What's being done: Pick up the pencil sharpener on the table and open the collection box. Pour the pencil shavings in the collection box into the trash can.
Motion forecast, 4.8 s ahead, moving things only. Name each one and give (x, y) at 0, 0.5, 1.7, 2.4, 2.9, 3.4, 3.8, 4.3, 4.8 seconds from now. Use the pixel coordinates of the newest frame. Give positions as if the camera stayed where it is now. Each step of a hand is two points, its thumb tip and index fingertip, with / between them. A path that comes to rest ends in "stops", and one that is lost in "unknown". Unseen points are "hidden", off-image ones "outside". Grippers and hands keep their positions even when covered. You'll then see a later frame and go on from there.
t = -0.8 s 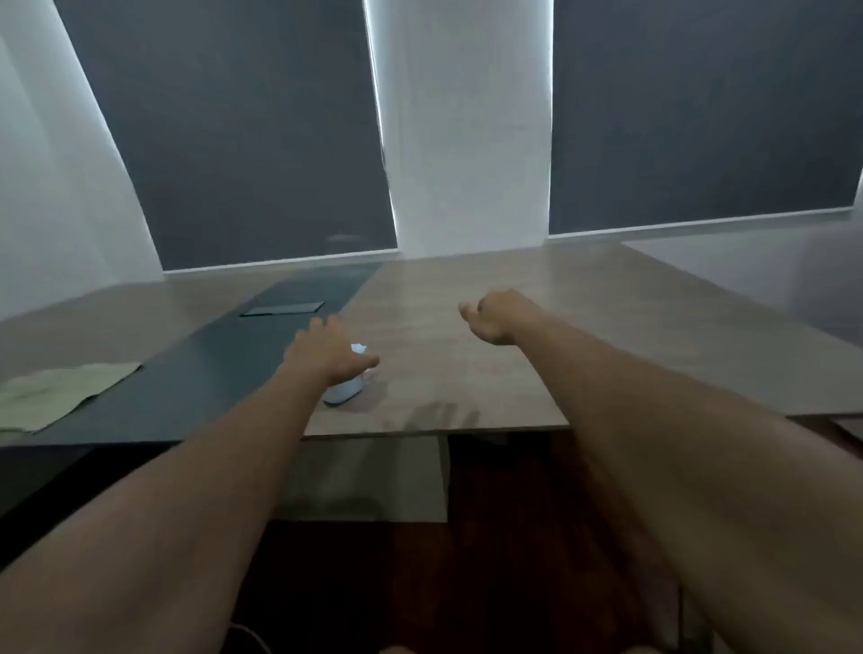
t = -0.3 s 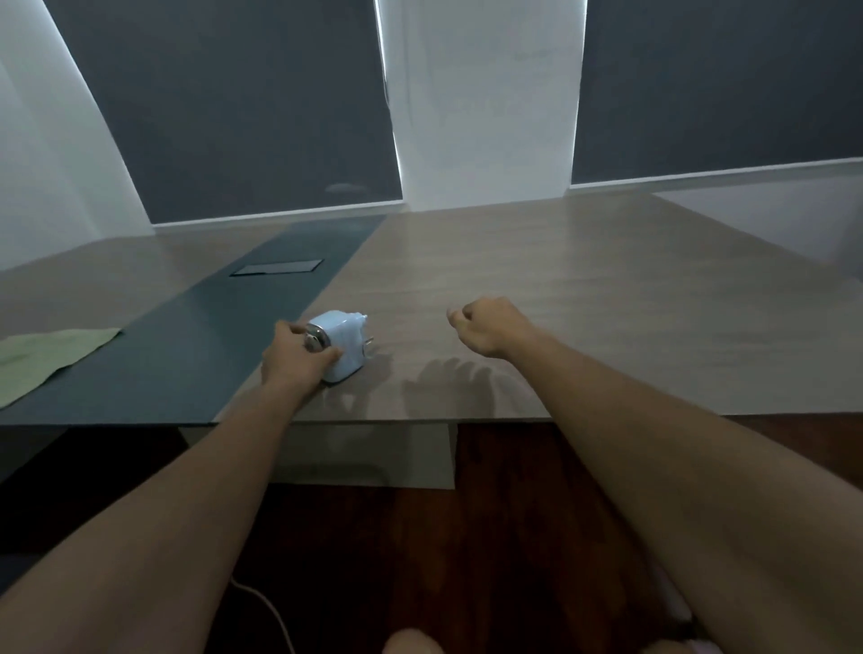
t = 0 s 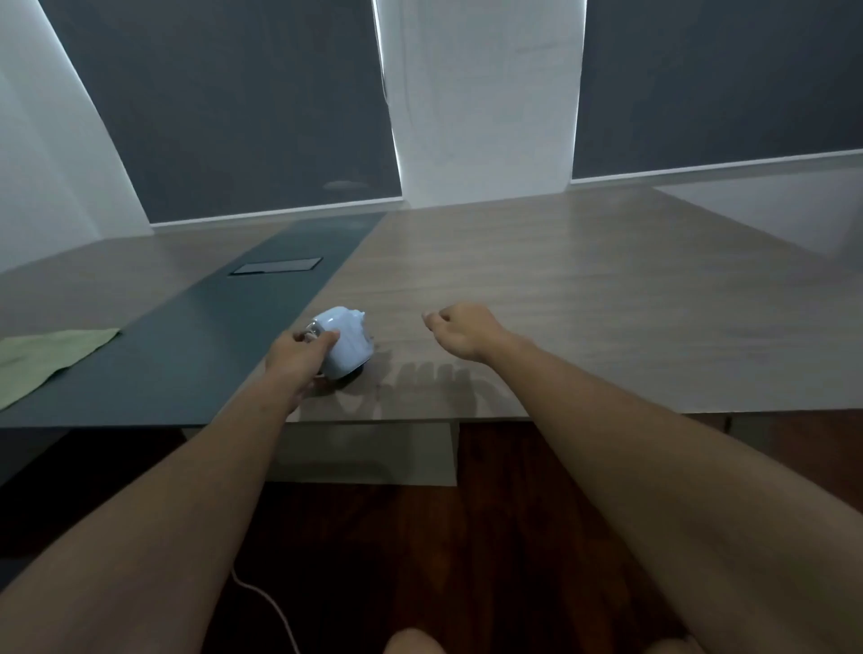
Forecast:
light blue pencil sharpener: (341, 342) (416, 316) (458, 331) (479, 367) (479, 367) hidden hidden hidden hidden
small translucent blue shavings collection box: hidden hidden (550, 317) (620, 314) outside outside outside outside outside
left hand: (337, 333)/(320, 337) (404, 310)/(409, 317) (455, 331)/(424, 318) (507, 303)/(450, 283) outside/(774, 318) outside outside outside outside
right hand: (429, 310)/(442, 347) (432, 296)/(439, 326) (566, 304)/(568, 304) (639, 309)/(650, 310) outside outside outside outside outside

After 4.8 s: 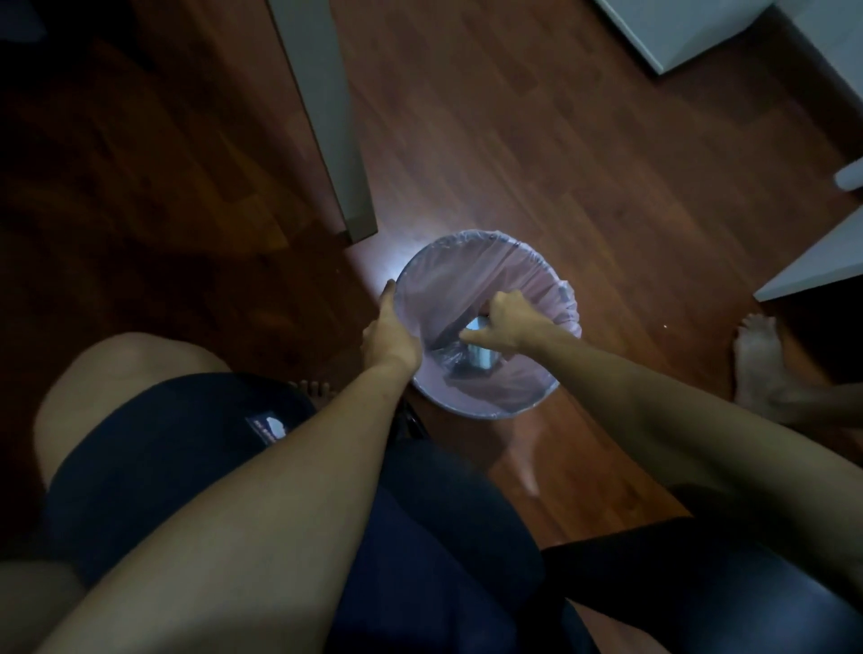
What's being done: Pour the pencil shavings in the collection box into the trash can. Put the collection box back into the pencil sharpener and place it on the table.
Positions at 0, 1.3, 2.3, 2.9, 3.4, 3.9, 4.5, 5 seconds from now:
small translucent blue shavings collection box: (481, 345) (524, 180) hidden hidden hidden hidden hidden hidden
left hand: (410, 333)/(392, 284) (431, 152)/(397, 140) unknown
right hand: (460, 331)/(479, 331) (493, 109)/(563, 164) unknown

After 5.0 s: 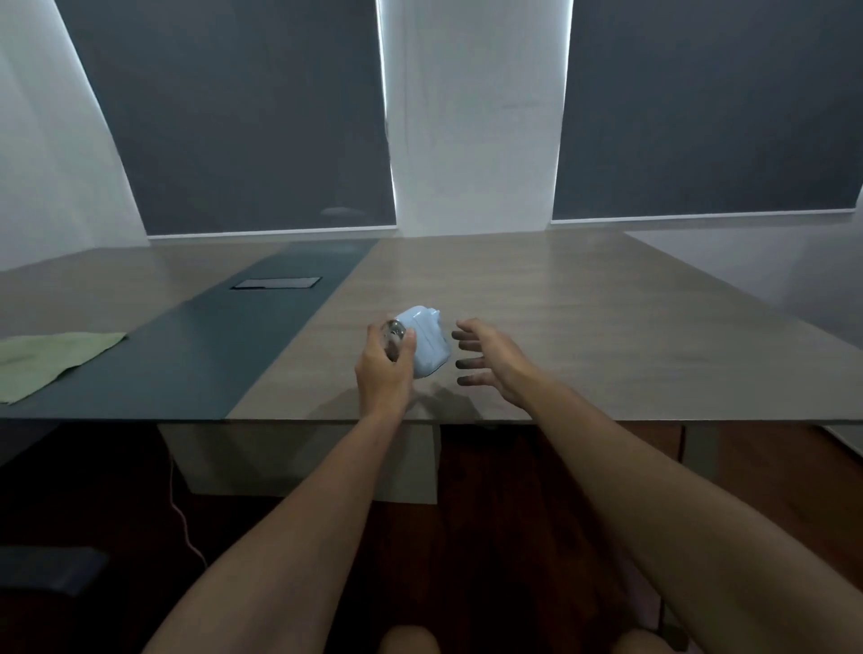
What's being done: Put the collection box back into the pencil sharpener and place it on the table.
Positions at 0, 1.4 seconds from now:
light blue pencil sharpener: (419, 341) (332, 363)
left hand: (409, 331)/(395, 321) (431, 330)/(397, 310)
right hand: (458, 324)/(449, 338) (492, 344)/(501, 347)

